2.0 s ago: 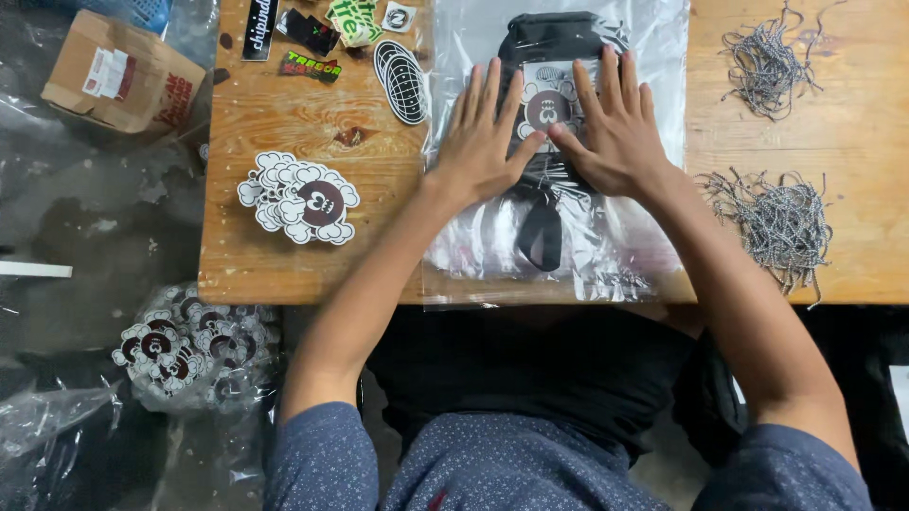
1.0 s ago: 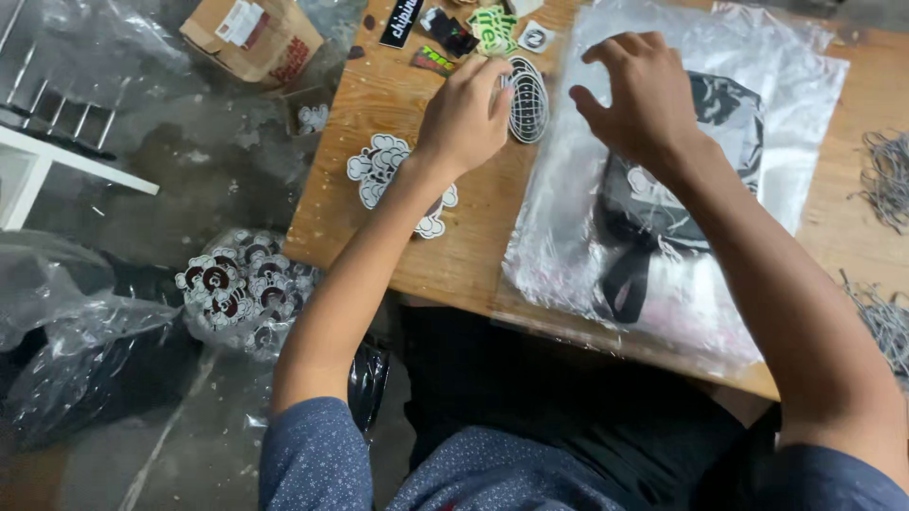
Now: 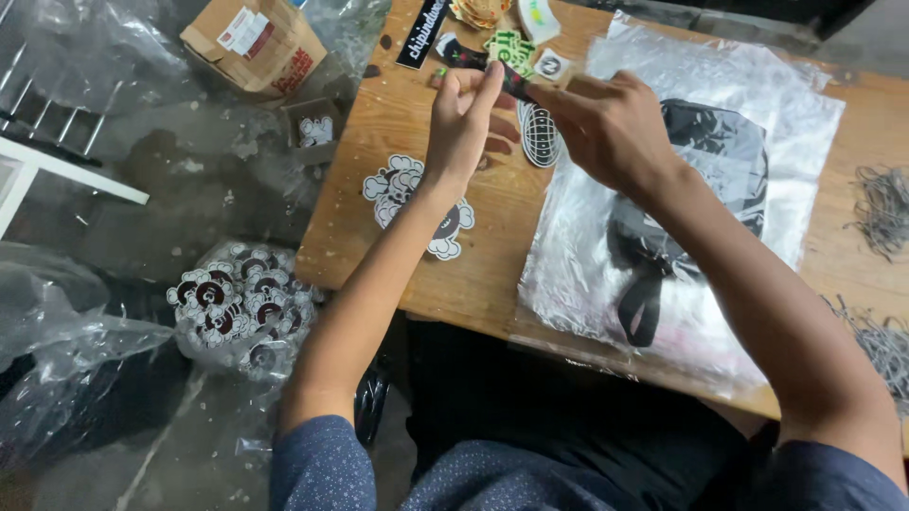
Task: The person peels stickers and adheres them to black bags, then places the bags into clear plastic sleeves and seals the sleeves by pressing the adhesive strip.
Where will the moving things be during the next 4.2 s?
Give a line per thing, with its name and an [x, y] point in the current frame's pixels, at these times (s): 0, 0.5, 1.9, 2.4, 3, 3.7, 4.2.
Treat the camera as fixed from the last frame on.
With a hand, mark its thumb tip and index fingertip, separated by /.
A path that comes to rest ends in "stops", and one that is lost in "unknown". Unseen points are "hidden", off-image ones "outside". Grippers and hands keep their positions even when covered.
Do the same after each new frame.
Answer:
small black sticker with red mark: [490, 71] [744, 289] [749, 262] [748, 215] [752, 226] stops
left hand: [498, 64]/[492, 87] [694, 318]/[690, 262] [692, 299]/[700, 299] [676, 296]/[694, 298] [537, 318]/[585, 286] [528, 307]/[591, 291] [563, 292]/[608, 276]
right hand: [548, 100]/[526, 91] [759, 321]/[744, 314] [653, 280]/[687, 251] [660, 253]/[712, 215] [716, 405]/[721, 389] [767, 370]/[755, 340] [744, 357]/[734, 325]

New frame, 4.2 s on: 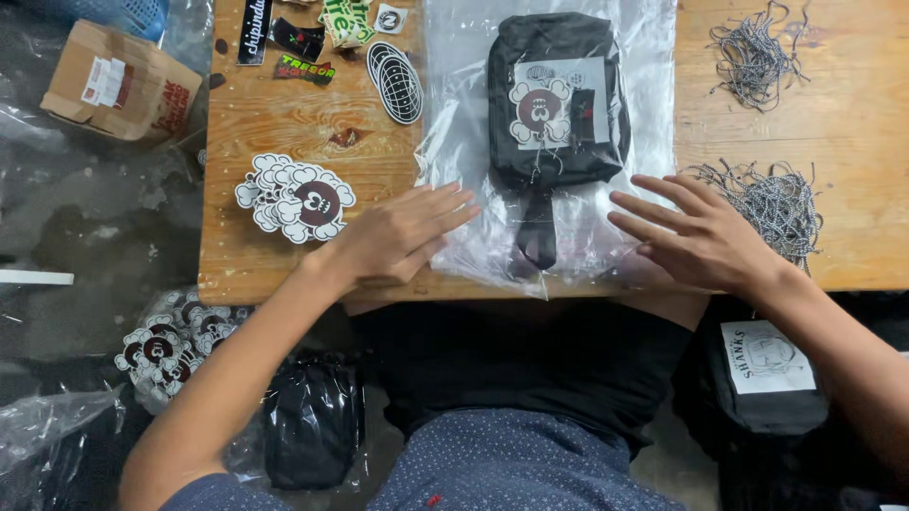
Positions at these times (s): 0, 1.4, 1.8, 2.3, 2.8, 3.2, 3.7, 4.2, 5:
black pouch with white patch and skull tag: [558, 99] [558, 99] [558, 99] [558, 99] [558, 99] [558, 99] [558, 99] [556, 101] [649, 51]
clear plastic sleeve: [550, 135] [550, 96] [552, 97] [550, 98] [550, 97] [550, 98] [550, 99] [550, 101] [649, 57]
left hand: [445, 240]/[476, 210] [419, 139]/[423, 153] [426, 134]/[421, 146] [433, 142]/[414, 159] [489, 130]/[469, 112] [527, 174]/[519, 114] [526, 179]/[520, 119] [526, 197]/[521, 123] [484, 29]/outside
right hand: [635, 247]/[611, 219] [654, 106]/[647, 124] [641, 125]/[647, 141] [627, 130]/[646, 134] [627, 122]/[643, 131] [630, 112]/[665, 115] [547, 187]/[563, 130] [553, 194]/[560, 132] [727, 20]/[726, 41]

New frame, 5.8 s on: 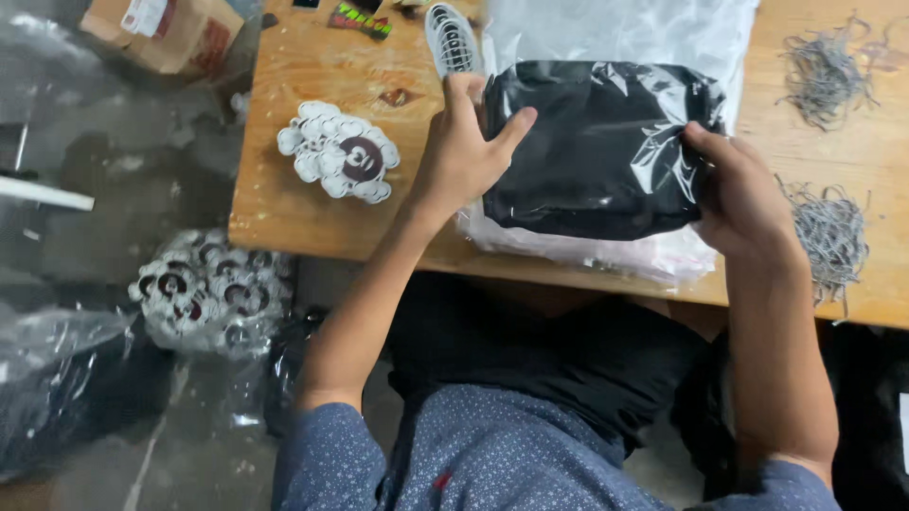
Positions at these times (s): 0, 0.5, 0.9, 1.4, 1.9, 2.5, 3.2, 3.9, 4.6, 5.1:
black pouch with white patch and skull tag: [599, 148] [231, 344] [243, 441] [302, 390] [297, 386] [297, 386] hidden hidden hidden hidden
clear plastic sleeve: [599, 148] [222, 351] [215, 444] [277, 397] [271, 395] [271, 395] hidden hidden hidden hidden
black pouch with SHANKS patch: [820, 369] [820, 369] [820, 369] [820, 369] [820, 369] [820, 369] [820, 369] [820, 369] [825, 402] [814, 412]
left hand: [529, 116]/[483, 94] [119, 414]/[94, 409] [190, 502]/outside [273, 432]/[264, 449] [275, 426]/[235, 441] [261, 335]/[263, 317] [552, 184]/[558, 149] [612, 197]/[618, 163] [791, 374]/[829, 326] [782, 356]/[806, 326]
right hand: [688, 127]/[669, 142] [269, 280]/[252, 277] [223, 394]/[226, 391] [286, 357]/[284, 327] [283, 385]/[261, 348] [302, 323]/[286, 310] [636, 194]/[660, 162] [730, 208]/[750, 177] [804, 460]/[820, 477] [819, 478]/[830, 490]

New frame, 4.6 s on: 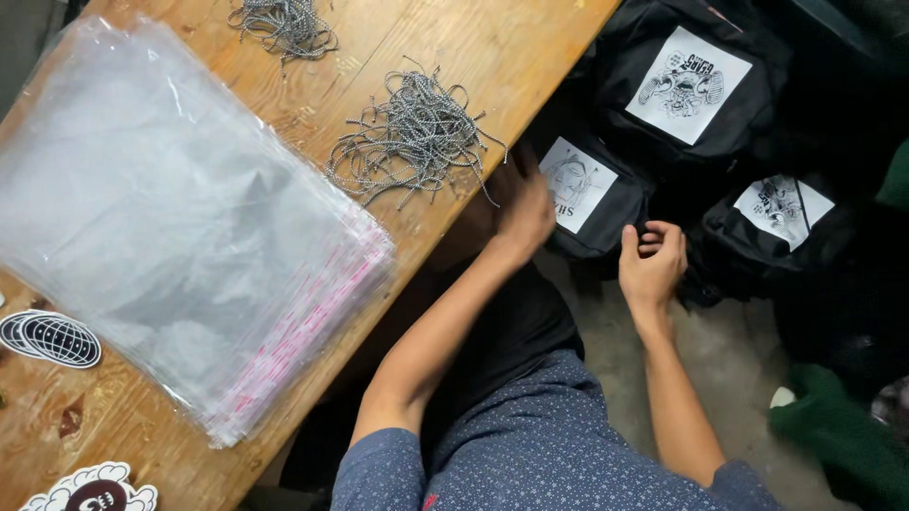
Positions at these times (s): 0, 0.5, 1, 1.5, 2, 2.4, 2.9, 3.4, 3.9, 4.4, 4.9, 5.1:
black pouch with SHANKS patch: [582, 192] [592, 198] [530, 224] [193, 333] [207, 328] [207, 328] [222, 311] [172, 298] [212, 301] stops
black-and-white tag string: hidden hidden hidden hidden hidden hidden hidden hidden hidden hidden [346, 146] [328, 127]
left hand: [551, 193]/[521, 144] [539, 184]/[523, 148] [465, 271]/[436, 244] [154, 377]/[95, 379] [237, 343]/[168, 320] [232, 343]/[166, 320] [190, 372]/[118, 356] [128, 377]/[51, 360] [232, 333]/[177, 301] [306, 244]/[285, 213] [332, 162]/[324, 141] [355, 143]/[317, 92]
right hand: [630, 228]/[650, 226] [652, 225]/[666, 225] unknown

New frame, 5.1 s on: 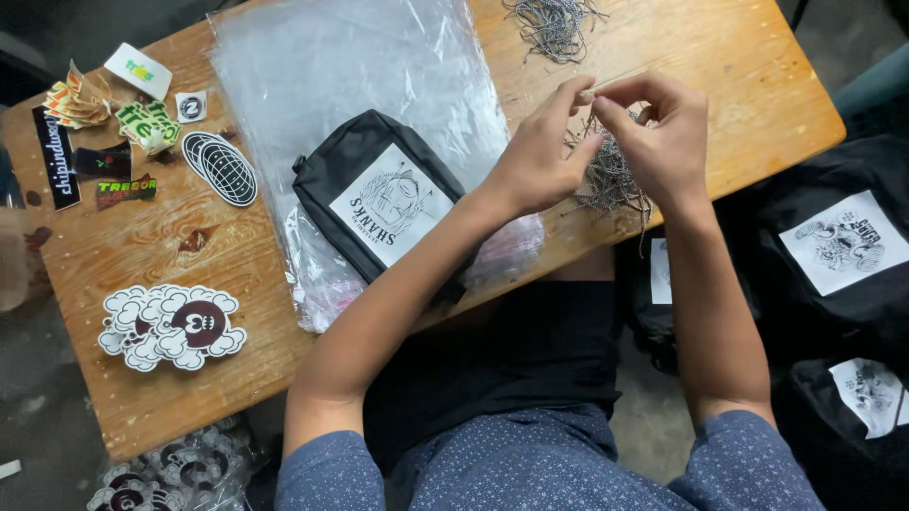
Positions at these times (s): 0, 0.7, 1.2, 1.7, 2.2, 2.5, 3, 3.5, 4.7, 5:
black-and-white tag string: [588, 116] hidden hidden hidden hidden hidden [424, 217] [401, 229] [434, 218] [433, 232]
skull-and-crossbones hang tag: [200, 322] [200, 322] [200, 322] [201, 316] [226, 271] [299, 255] [403, 212] [411, 220] [441, 231] [451, 218]
left hand: [599, 140]/[595, 85] [627, 127]/[627, 134] [432, 210]/[423, 186] [132, 389]/[118, 387] [120, 375]/[100, 370] [235, 288]/[239, 296] [381, 226]/[379, 219] [393, 243]/[390, 235] [409, 262]/[407, 243] [412, 307]/[409, 263]
right hand: [592, 101]/[595, 102] [778, 5]/[784, 9] [439, 83]/[447, 109] [198, 323]/[202, 283] [210, 294]/[213, 263] [276, 277]/[305, 251] [430, 204]/[434, 217] [407, 226]/[421, 247] [452, 187]/[448, 187] [447, 246]/[443, 248]

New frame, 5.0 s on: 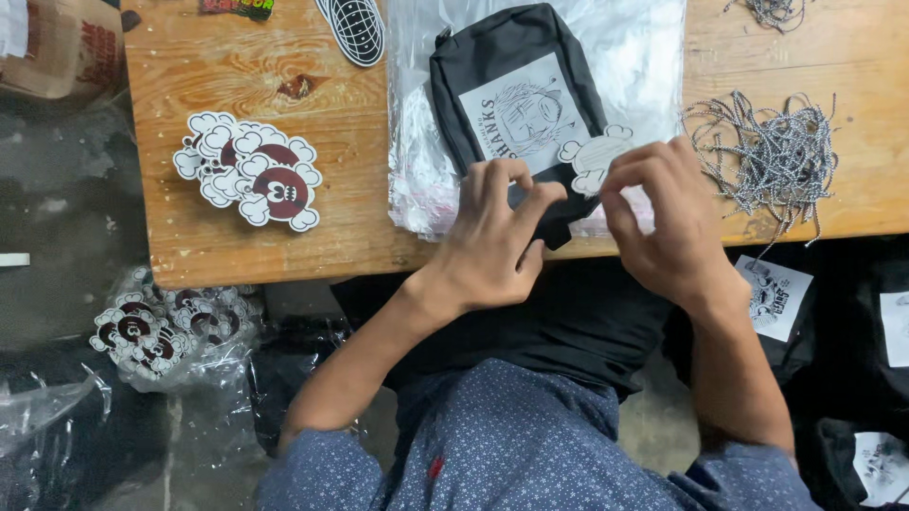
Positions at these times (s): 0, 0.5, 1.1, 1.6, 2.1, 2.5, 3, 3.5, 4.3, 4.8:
black-and-white tag string: [600, 165] [582, 189] [563, 214] [560, 214] [564, 209] [573, 212] [575, 199] [572, 197] [572, 210] [565, 207]
skull-and-crossbones hang tag: [596, 159] [594, 164] [591, 160] [588, 163] [583, 165] [572, 177] stops
left hand: [531, 238]/[559, 190] [544, 225]/[540, 223] [545, 224]/[541, 224] [547, 226]/[548, 221] [545, 217]/[547, 218] [547, 204]/[547, 202] [561, 198]/[563, 196] [573, 202]/[549, 189] [575, 212]/[557, 196] [559, 199]/[570, 183]
right hand: [606, 186]/[604, 186] [586, 218]/[588, 217] [578, 212]/[572, 212] [574, 217]/[572, 216] [595, 212]/[577, 205] [616, 212]/[590, 198] [585, 195]/[583, 183] [578, 194]/[577, 183] [578, 206]/[570, 204] [577, 206]/[577, 205]

